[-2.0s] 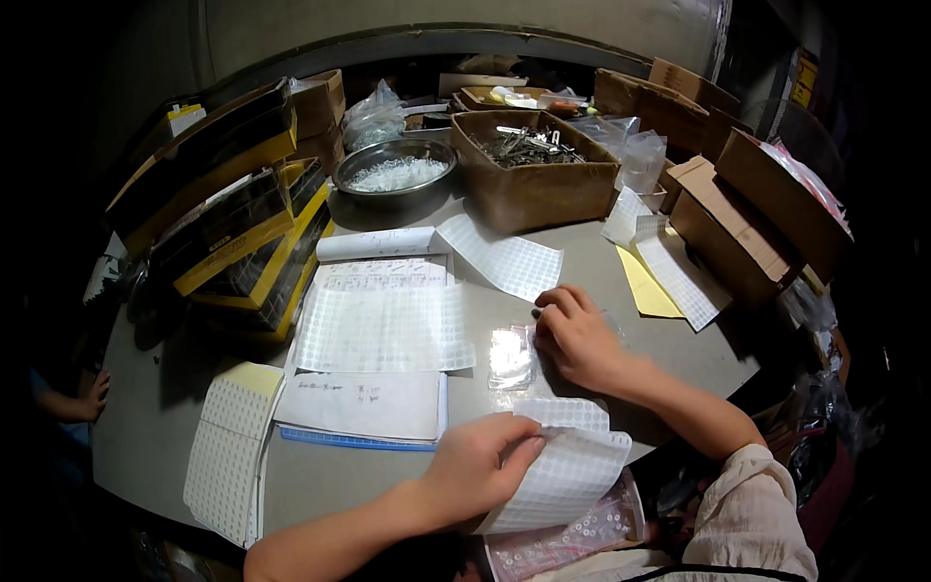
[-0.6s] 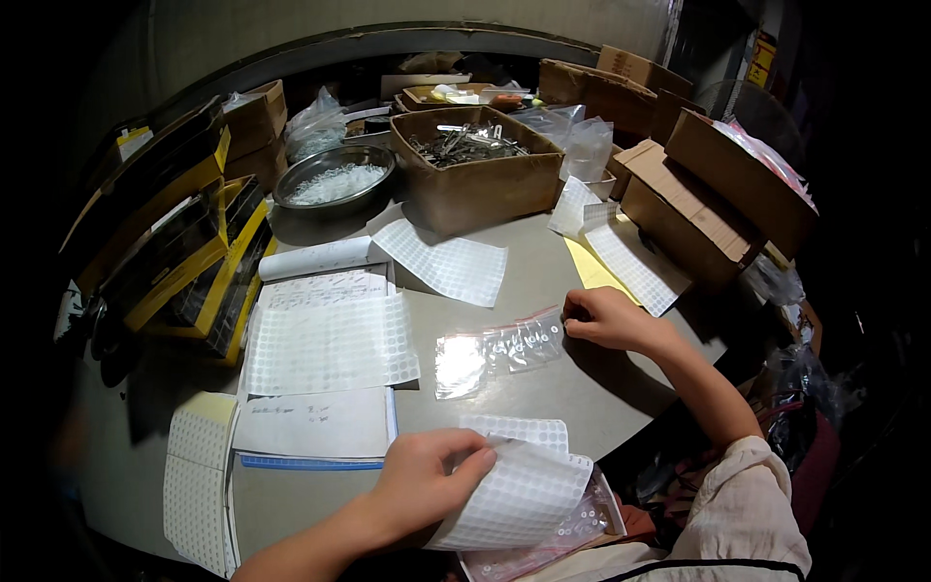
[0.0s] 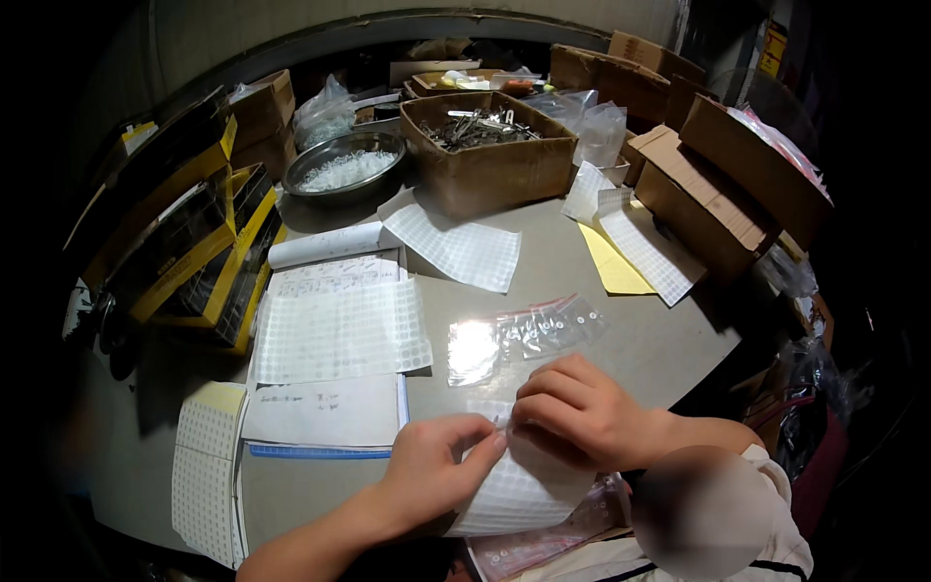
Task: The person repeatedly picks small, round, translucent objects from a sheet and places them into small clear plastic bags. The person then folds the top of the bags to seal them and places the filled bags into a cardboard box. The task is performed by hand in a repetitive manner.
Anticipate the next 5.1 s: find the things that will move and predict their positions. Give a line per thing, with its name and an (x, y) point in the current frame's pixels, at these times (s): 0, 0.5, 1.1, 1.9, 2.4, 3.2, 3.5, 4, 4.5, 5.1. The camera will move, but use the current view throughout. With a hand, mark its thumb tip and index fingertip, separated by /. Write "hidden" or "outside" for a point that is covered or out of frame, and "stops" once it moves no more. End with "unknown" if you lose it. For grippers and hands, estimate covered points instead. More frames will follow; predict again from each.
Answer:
white sticker sheet: (524, 480) (531, 475) (522, 463) (510, 468) (514, 468) (506, 459) (511, 459) (515, 458) stops
bunch of small clear zip bags: (538, 332) (538, 332) (538, 332) (538, 332) (526, 335) (575, 315) stops
left hand: (500, 443)/(491, 442) (500, 443)/(491, 444) (490, 429)/(481, 429) (476, 420)/(464, 425) (483, 423)/(470, 426) (472, 414)/(463, 419) (468, 413)/(460, 422) (474, 418)/(459, 426) stops
right hand: (530, 437)/(520, 415) (596, 330)/(596, 322) (579, 314)/(585, 289) (572, 344)/(575, 339) (558, 330)/(566, 310) (577, 431)/(578, 407) (576, 428)/(585, 413) (573, 416)/(584, 402) (575, 414)/(583, 402) (580, 413)/(582, 404)

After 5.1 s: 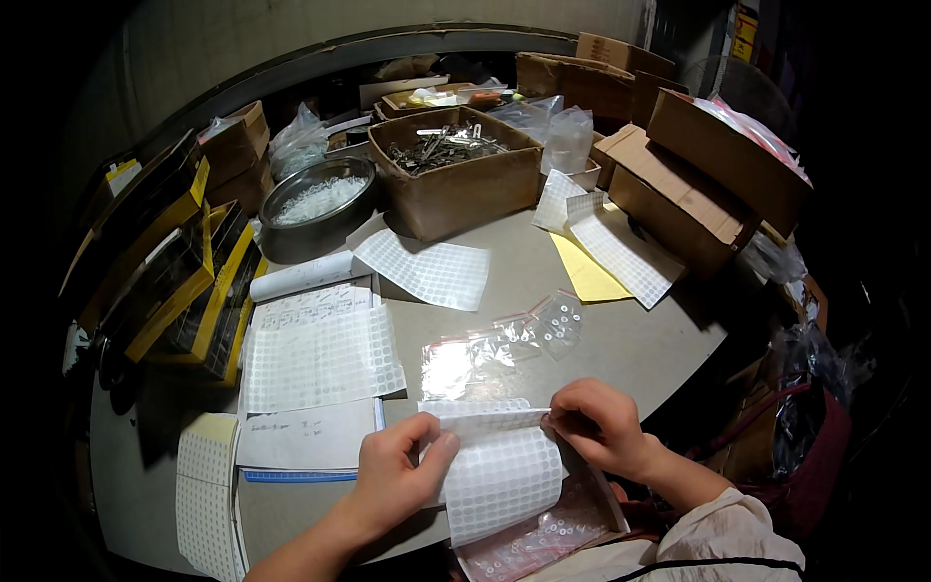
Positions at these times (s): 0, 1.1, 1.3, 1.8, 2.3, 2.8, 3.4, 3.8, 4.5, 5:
white sticker sheet: (502, 471) (506, 475) (492, 468) (358, 396) (379, 394) (421, 435) (469, 481) (480, 491) (491, 508) (488, 515)
bunch of small clear zip bags: (541, 327) (550, 345) (544, 351) (522, 406) (568, 523) hidden hidden hidden hidden hidden
left hand: (452, 441)/(438, 449) (463, 446)/(454, 446) (431, 432)/(433, 434) (291, 355)/(307, 333) (312, 365)/(327, 341) (355, 368)/(369, 375) (437, 447)/(433, 442) (457, 455)/(457, 444) (468, 471)/(474, 458) (471, 473)/(473, 462)
right hand: (558, 425)/(559, 416) (560, 347)/(541, 312) (577, 340)/(557, 313) (529, 448)/(506, 375) (599, 508)/(572, 501) (609, 300)/(611, 267) (488, 394)/(472, 377) (489, 427)/(472, 402) (490, 430)/(484, 422) (486, 438)/(477, 425)

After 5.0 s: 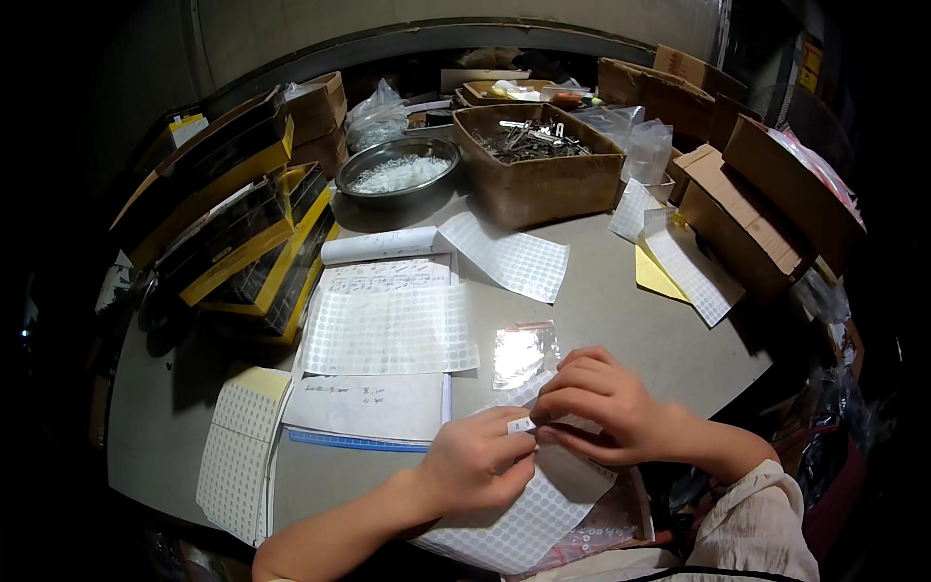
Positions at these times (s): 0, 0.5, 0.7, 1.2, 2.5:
small clear zip bag: (525, 354) (525, 354) (528, 354) (558, 362) (552, 356)
right hand: (550, 426)/(545, 412) (557, 385)/(554, 380) (551, 342)/(552, 330) (581, 394)/(569, 381) (580, 370)/(568, 361)

